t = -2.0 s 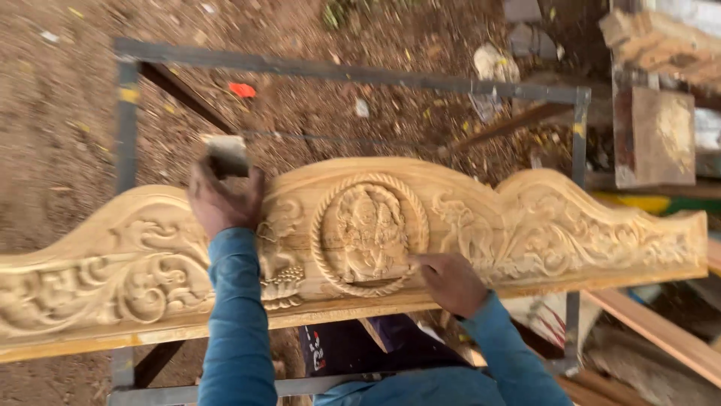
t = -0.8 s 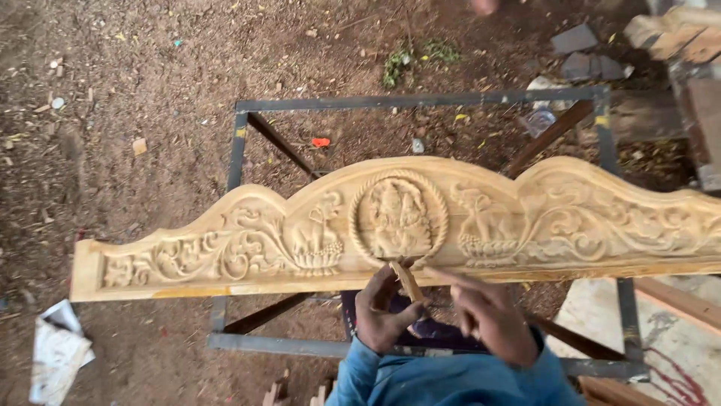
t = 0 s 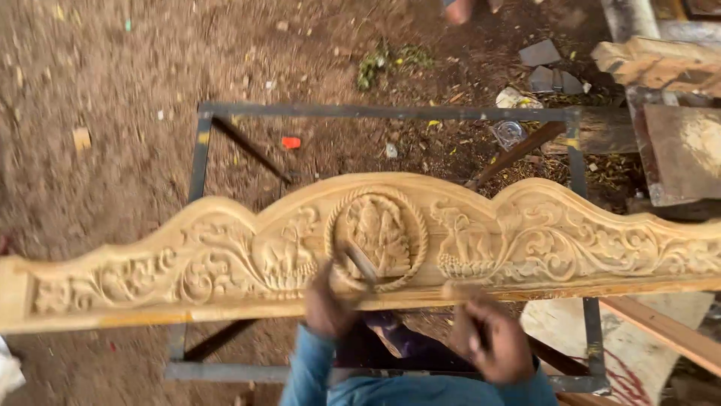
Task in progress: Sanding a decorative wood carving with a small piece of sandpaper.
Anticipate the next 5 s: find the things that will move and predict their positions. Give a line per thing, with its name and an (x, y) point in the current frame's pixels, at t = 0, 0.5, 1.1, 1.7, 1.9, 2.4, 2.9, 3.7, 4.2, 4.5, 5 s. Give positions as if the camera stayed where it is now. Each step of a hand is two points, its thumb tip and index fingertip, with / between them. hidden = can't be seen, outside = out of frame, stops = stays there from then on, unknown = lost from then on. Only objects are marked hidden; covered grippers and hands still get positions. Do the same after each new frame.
small flat grey sheet (sandpaper or scraper): (358, 263) (276, 184) (277, 187) (278, 189) (276, 188) (270, 184) (269, 180) (417, 309) (351, 270) (259, 202) (262, 200)
left hand: (370, 288)/(339, 248) (297, 195)/(268, 184) (298, 197)/(260, 185) (297, 198)/(260, 188) (297, 199)/(258, 187) (291, 192)/(252, 181) (288, 187)/(258, 175) (425, 330)/(417, 279) (372, 279)/(351, 245) (287, 209)/(254, 199) (285, 204)/(257, 200)
right hand: (461, 330)/(447, 306) (442, 274)/(435, 251) (443, 270)/(440, 250) (436, 284)/(441, 248) (435, 278)/(436, 262) (439, 283)/(439, 264) (466, 298)/(450, 278) (450, 331)/(428, 298) (503, 298)/(462, 284) (467, 264)/(446, 249) (444, 266)/(440, 242)

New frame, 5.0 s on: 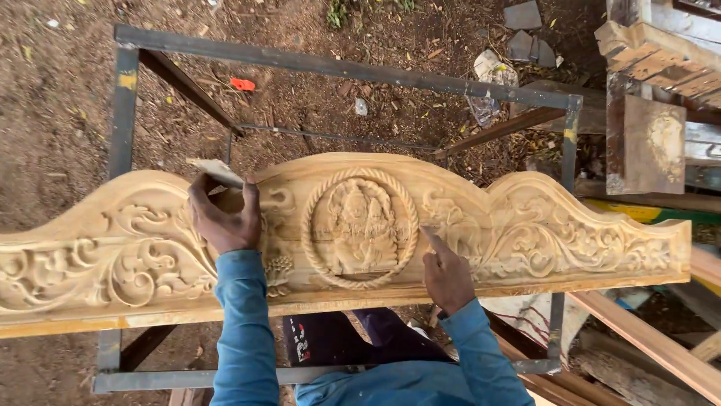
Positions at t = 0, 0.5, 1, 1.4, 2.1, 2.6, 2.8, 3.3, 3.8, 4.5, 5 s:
small flat grey sheet (sandpaper or scraper): (217, 173) (214, 170) (214, 168) (219, 170) (222, 168) (272, 212) (335, 261) (369, 268) (380, 270) (223, 168) (221, 166)
left hand: (249, 180)/(211, 173) (247, 177)/(208, 172) (249, 175)/(208, 169) (251, 177)/(212, 173) (256, 177)/(214, 170) (294, 227)/(255, 206) (333, 267)/(315, 245) (366, 273)/(356, 251) (382, 274)/(372, 253) (256, 179)/(210, 163) (253, 170)/(203, 159)
right hand: (431, 253)/(427, 225) (434, 250)/(432, 226) (452, 252)/(442, 230) (456, 254)/(444, 230) (468, 257)/(456, 235) (401, 275)/(379, 235) (374, 324)/(368, 260) (420, 329)/(382, 322) (441, 339)/(406, 287) (443, 258)/(440, 226) (440, 251)/(426, 260)

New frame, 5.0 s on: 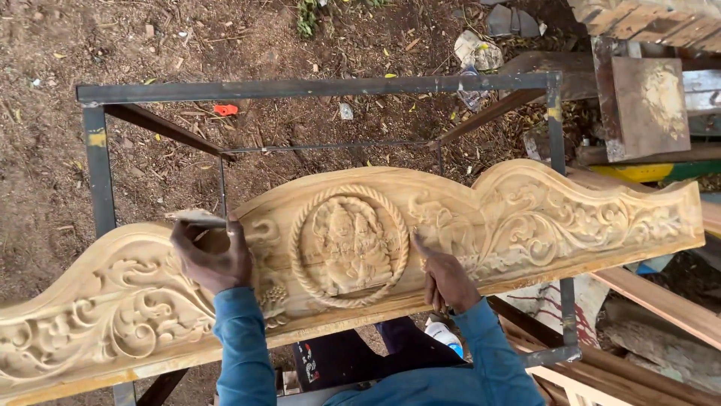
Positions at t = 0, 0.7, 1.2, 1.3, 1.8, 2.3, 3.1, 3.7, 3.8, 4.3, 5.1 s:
right hand: (429, 260)/(419, 269) (431, 258)/(435, 215) (429, 269)/(424, 226) (436, 267)/(430, 225) (436, 273)/(426, 227) (443, 265)/(421, 222) (431, 260)/(450, 219) (501, 249)/(486, 227) (494, 250)/(477, 231) (486, 251)/(475, 218) (489, 262)/(477, 239)

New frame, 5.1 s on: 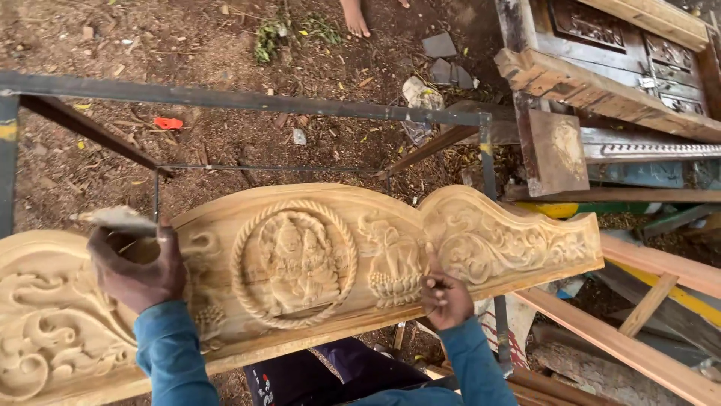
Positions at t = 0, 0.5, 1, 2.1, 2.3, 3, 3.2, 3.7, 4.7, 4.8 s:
small flat grey sheet (sandpaper or scraper): (118, 220) (132, 219) (126, 221) (107, 221) (107, 224) (102, 219) (104, 218) (99, 221) (98, 217) (92, 222)
left hand: (162, 229)/(115, 225) (168, 229)/(118, 224) (170, 227)/(120, 226) (154, 231)/(102, 225) (150, 229)/(99, 227) (143, 236)/(108, 232) (147, 236)/(110, 234) (143, 236)/(110, 236) (146, 230)/(105, 229) (140, 229)/(101, 225)
right hand: (436, 276)/(426, 254) (446, 262)/(442, 235) (455, 266)/(433, 243) (441, 276)/(424, 248) (450, 278)/(444, 257) (461, 278)/(449, 260) (453, 272)/(446, 257) (463, 276)/(450, 260) (432, 283)/(440, 257) (449, 279)/(445, 260)

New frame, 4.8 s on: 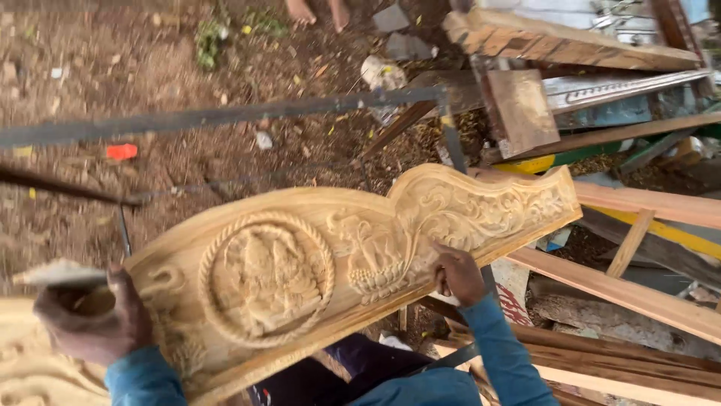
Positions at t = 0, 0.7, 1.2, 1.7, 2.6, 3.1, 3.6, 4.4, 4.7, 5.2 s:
small flat grey sheet (sandpaper or scraper): (62, 274) (72, 259) (66, 263) (74, 258) (325, 324) (402, 334) (275, 256) (250, 222) stops
left hand: (114, 271)/(72, 275) (121, 266)/(81, 267) (111, 271)/(84, 273) (116, 264)/(87, 262) (343, 340)/(302, 303) (409, 367)/(397, 306) (300, 279)/(264, 243) (280, 230)/(236, 213) stops
right hand: (439, 257)/(433, 238) (441, 249)/(432, 229) (443, 243)/(431, 229) (432, 249)/(429, 240) (447, 315)/(431, 300) (452, 355)/(416, 331) (460, 279)/(450, 261) (439, 266)/(433, 245) (455, 263)/(439, 247) (433, 269)/(438, 224)

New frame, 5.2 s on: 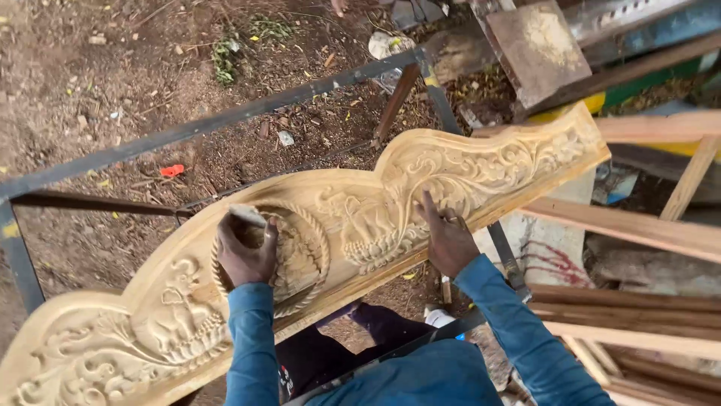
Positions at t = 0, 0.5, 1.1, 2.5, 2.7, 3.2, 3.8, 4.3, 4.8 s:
small flat grey sheet (sandpaper or scraper): (248, 215) (251, 223) (238, 221) (233, 229) stops
left hand: (274, 221)/(235, 214) (274, 232)/(234, 223) (264, 224)/(228, 216) (266, 234)/(223, 233) (266, 234)/(226, 234) (268, 233)/(225, 233) (265, 239)/(228, 239) (264, 240)/(228, 241) (268, 237)/(232, 237)
right hand: (436, 238)/(430, 192) (450, 245)/(439, 198) (505, 241)/(519, 222) (494, 236)/(483, 217) (488, 241)/(477, 220) (495, 235)/(483, 217) (511, 220)/(507, 202) (522, 209)/(509, 196) (512, 213)/(501, 202)

